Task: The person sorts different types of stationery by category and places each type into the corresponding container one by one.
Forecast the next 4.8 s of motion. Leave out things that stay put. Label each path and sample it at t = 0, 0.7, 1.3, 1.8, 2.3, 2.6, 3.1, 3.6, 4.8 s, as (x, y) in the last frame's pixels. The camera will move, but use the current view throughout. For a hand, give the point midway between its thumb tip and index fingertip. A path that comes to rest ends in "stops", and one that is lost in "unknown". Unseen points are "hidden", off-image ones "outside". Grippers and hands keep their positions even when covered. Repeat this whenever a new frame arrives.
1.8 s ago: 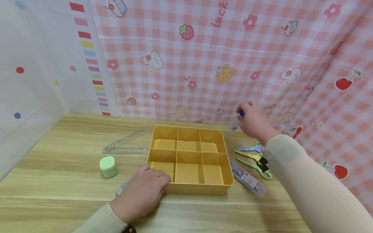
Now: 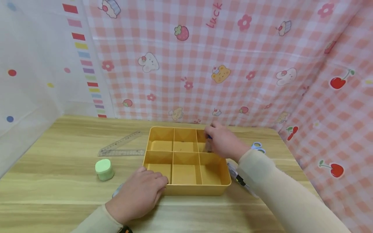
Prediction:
clear plastic compass case: (235, 174) (235, 174) (235, 174) (235, 174) (237, 173) (236, 173) (235, 172) (234, 170) (221, 136)
right hand: (205, 138) (204, 135) (225, 126) (233, 159) (232, 167) (233, 167) (234, 169) (235, 170) (225, 126)

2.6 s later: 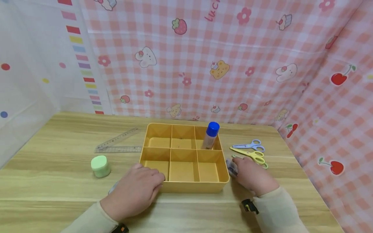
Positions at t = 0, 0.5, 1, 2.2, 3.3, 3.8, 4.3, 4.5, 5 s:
clear plastic compass case: (233, 169) (232, 169) (233, 166) (228, 127) (183, 115) (175, 122) (173, 127) (173, 128) (173, 131)
right hand: (232, 164) (232, 167) (234, 168) (224, 122) (181, 113) (173, 120) (173, 125) (172, 126) (172, 129)

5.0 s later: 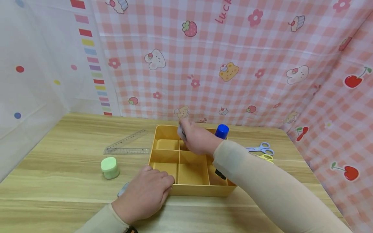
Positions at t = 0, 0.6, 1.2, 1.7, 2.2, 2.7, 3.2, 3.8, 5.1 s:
clear plastic compass case: (182, 133) (180, 135) (187, 140) stops
right hand: (180, 131) (178, 134) (192, 123) (241, 114) (252, 127) (253, 136) (251, 156) (258, 168) (257, 165)

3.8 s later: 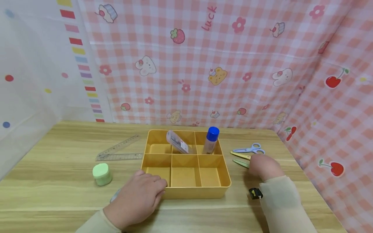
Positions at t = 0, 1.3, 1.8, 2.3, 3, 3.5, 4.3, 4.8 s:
green scissors: (244, 164) (242, 166) (241, 166) (241, 166) (241, 154) (241, 148) (235, 153) (233, 156)

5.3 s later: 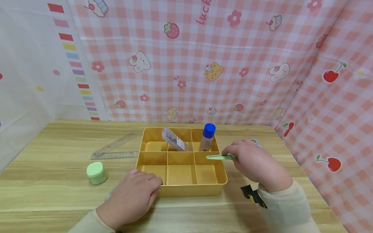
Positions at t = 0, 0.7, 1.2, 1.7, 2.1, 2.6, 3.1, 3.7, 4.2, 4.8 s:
green scissors: (224, 157) (218, 161) (213, 163) (210, 165) (208, 166) (206, 167) (206, 168) stops
right hand: (226, 156) (219, 160) (216, 161) (214, 162) (212, 164) (210, 166) (208, 167) stops

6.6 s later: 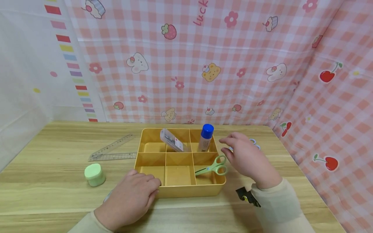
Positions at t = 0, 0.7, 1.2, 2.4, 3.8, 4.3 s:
right hand: (218, 145) (231, 139) (240, 143) (241, 155) (246, 157) (246, 158)

